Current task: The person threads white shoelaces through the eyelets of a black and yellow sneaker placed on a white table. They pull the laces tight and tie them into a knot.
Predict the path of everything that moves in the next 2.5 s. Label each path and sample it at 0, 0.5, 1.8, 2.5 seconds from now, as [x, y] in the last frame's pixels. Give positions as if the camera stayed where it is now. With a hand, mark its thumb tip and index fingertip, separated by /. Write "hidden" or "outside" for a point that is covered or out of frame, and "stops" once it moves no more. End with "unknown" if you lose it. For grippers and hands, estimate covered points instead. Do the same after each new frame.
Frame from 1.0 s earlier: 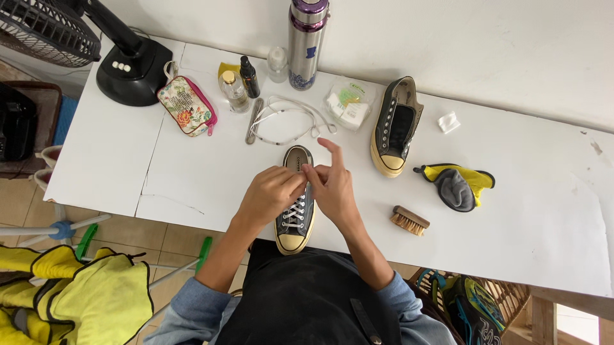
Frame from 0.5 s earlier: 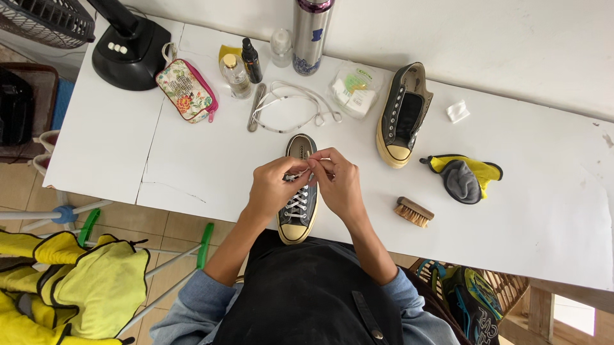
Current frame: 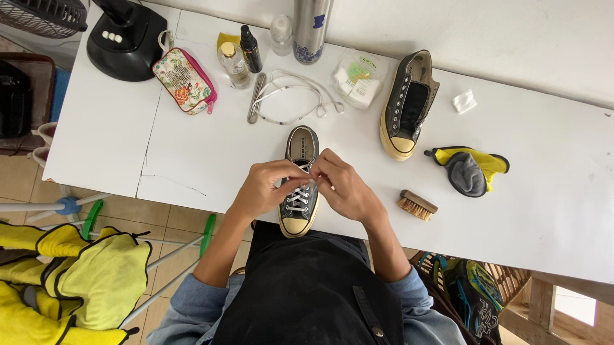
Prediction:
left hand: [307, 180]/[312, 181] [300, 179]/[304, 178] [284, 160]/[289, 158] [300, 169]/[302, 154]
right hand: [318, 177]/[314, 181] [309, 175]/[309, 179] [317, 155]/[311, 160] [305, 161]/[303, 157]

